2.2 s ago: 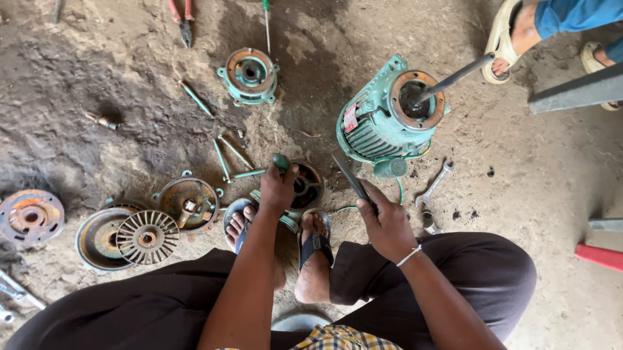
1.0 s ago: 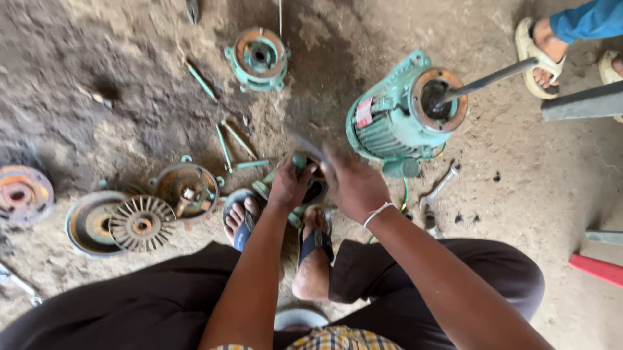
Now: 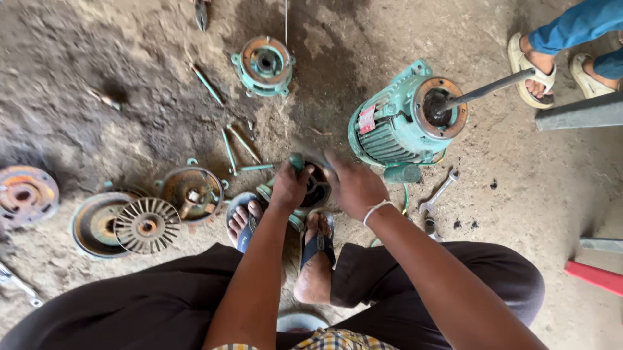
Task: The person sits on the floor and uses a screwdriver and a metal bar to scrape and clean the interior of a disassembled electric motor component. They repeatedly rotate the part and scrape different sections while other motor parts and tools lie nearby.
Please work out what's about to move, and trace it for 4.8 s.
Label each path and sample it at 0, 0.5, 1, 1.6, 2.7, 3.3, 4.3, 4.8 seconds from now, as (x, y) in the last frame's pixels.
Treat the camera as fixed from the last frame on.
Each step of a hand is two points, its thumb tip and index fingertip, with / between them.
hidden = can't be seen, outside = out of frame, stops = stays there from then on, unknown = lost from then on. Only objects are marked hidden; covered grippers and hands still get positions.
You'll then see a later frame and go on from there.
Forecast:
green-handled screwdriver: (297, 162) (304, 159) (313, 163) (300, 151) (289, 203) (293, 204) (339, 209) (336, 215)
flat metal chisel bar: (316, 157) (332, 129) (337, 157) (376, 172) (358, 177) (349, 175) (423, 218) (407, 217)
left hand: (311, 167)/(304, 155) (315, 167)/(307, 157) (318, 164)/(312, 148) (309, 161)/(298, 141) (304, 208)/(281, 204) (300, 213)/(283, 205) (340, 217)/(348, 205) (335, 218)/(339, 208)
right hand: (327, 173)/(327, 147) (343, 161)/(345, 133) (347, 174)/(348, 147) (378, 196)/(384, 177) (351, 195)/(364, 202) (346, 193)/(361, 200) (410, 241)/(410, 251) (397, 240)/(396, 248)

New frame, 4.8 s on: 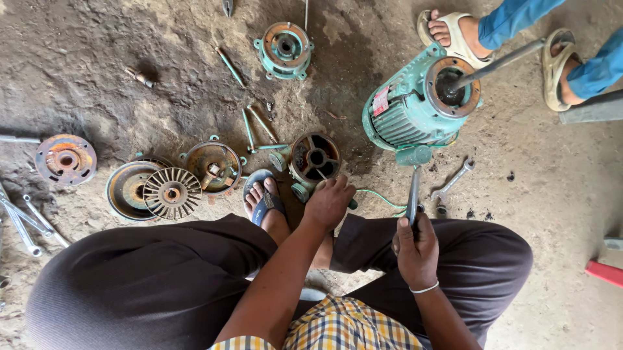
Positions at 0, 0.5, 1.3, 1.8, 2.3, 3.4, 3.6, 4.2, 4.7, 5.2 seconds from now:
green-handled screwdriver: (345, 197) (347, 179) (366, 197) (352, 190) (351, 188) (357, 188) (354, 186) (361, 192) (355, 192) (327, 139)
flat metal chisel bar: (413, 197) (426, 216) (421, 201) (420, 203) (418, 201) (446, 227) (390, 197) (423, 200) (407, 217) (424, 187)
left hand: (343, 200)/(348, 191) (339, 188)/(347, 172) (355, 200)/(361, 187) (346, 196)/(353, 183) (345, 193)/(351, 182) (350, 194)/(355, 181) (346, 190)/(351, 171) (352, 196)/(357, 185) (345, 199)/(351, 188) (330, 161)/(327, 148)
right hand: (401, 219)/(400, 228) (386, 217)/(389, 210) (400, 206)/(401, 211) (396, 209)/(398, 210) (395, 210)/(397, 212) (386, 213)/(391, 209) (379, 212)/(383, 208) (401, 208)/(401, 210) (376, 225)/(379, 227) (400, 203)/(401, 209)

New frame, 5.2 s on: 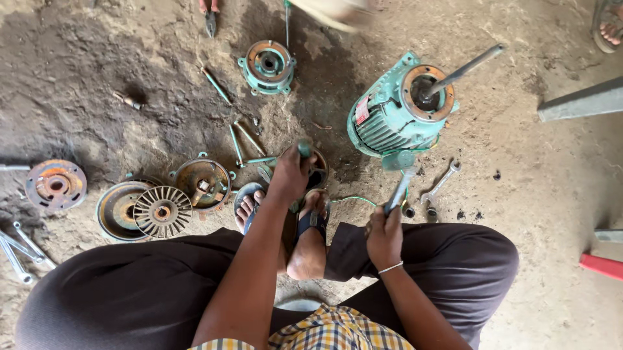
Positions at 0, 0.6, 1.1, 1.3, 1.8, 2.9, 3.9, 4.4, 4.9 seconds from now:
green-handled screwdriver: (305, 151) (342, 209) (330, 209) (339, 219) (324, 205) (325, 163) (309, 153) (316, 157) (322, 165)
flat metal chisel bar: (398, 192) (398, 205) (371, 213) (379, 216) (358, 213) (379, 202) (377, 171) (369, 181) (363, 177)
left hand: (308, 172)/(305, 160) (333, 212)/(341, 201) (324, 214)/(333, 200) (331, 217)/(342, 207) (326, 208)/(331, 188) (330, 173)/(327, 150) (315, 166)/(311, 157) (315, 165)/(312, 140) (319, 173)/(327, 157)
right hand: (377, 209)/(378, 215) (379, 219)/(380, 223) (359, 227)/(364, 225) (365, 227)/(368, 228) (354, 224)/(361, 222) (365, 217)/(371, 222) (366, 196)/(374, 200) (361, 201)/(372, 198) (359, 198)/(369, 198)

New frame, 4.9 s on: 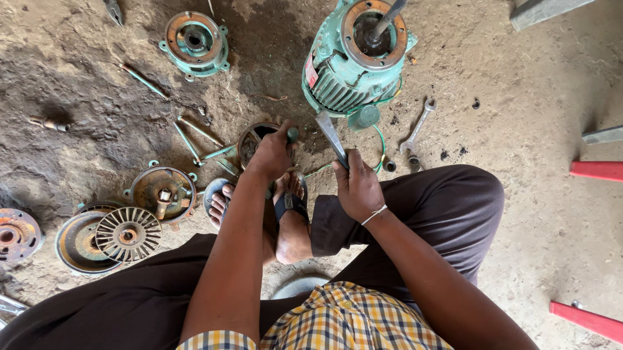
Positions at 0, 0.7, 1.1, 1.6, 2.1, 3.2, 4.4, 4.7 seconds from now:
flat metal chisel bar: (332, 138) (329, 136) (334, 142) (330, 139) (343, 133) (340, 139) (328, 130) (319, 128)
left hand: (289, 146)/(294, 126) (282, 147)/(286, 135) (290, 144)/(293, 125) (292, 145)/(297, 127) (280, 150)/(279, 127) (296, 146)/(293, 129) (293, 156)/(296, 136) (285, 149)/(281, 128)
right hand: (334, 162)/(345, 158) (331, 163)/(339, 153) (334, 164)/(345, 157) (333, 165)/(342, 161) (340, 163)/(350, 154) (336, 163)/(346, 154) (325, 155)/(334, 147) (329, 158)/(337, 148)

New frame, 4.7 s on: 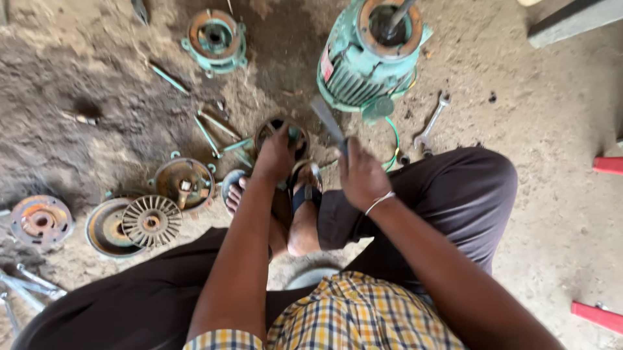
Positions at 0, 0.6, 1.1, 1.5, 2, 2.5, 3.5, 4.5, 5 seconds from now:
green-handled screwdriver: (292, 135) (306, 141) (305, 142) (300, 146) (300, 141) (293, 133) (297, 137) (291, 137) (292, 138)
flat metal chisel bar: (330, 124) (333, 125) (346, 121) (323, 144) (327, 133) stops
left hand: (297, 146)/(293, 125) (303, 150)/(303, 125) (304, 153)/(305, 129) (302, 154)/(300, 134) (302, 157)/(301, 133) (296, 149)/(293, 128) (295, 151)/(295, 129) (290, 151)/(289, 131) (289, 152)/(288, 128)
right hand: (339, 154)/(348, 145) (337, 153)/(349, 144) (343, 150)/(354, 142) (334, 166)/(343, 152) (335, 161)/(348, 155) (334, 164)/(345, 151) (328, 158)/(337, 149) stops

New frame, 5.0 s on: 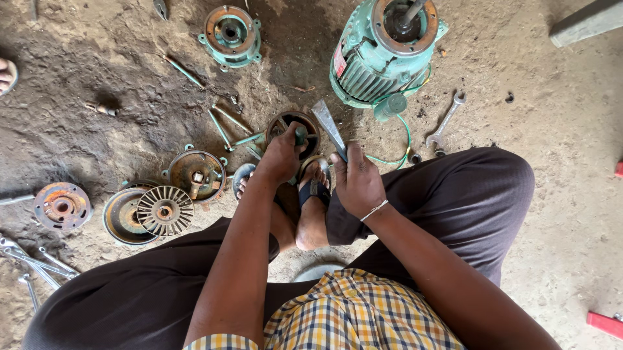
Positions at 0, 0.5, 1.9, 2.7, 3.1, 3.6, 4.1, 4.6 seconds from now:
green-handled screwdriver: (301, 134) (297, 137) (276, 124) (283, 130) (283, 137) (285, 134) (288, 135) (282, 139)
flat metal chisel bar: (331, 129) (321, 137) (322, 136) (316, 129) (298, 136) (305, 127) (310, 125) (305, 140)
left hand: (298, 148)/(297, 124) (298, 146)/(299, 130) (281, 132)/(272, 111) (288, 141)/(281, 122) (286, 145)/(283, 127) (287, 145)/(282, 123) (286, 148)/(287, 126) (285, 145)/(282, 130)
right hand: (333, 157)/(346, 145) (334, 163)/(344, 152) (332, 162)/(344, 156) (323, 158)/(338, 143) (315, 160)/(323, 147) (316, 154)/(329, 142) (317, 152)/(331, 139) (319, 162)/(327, 148)

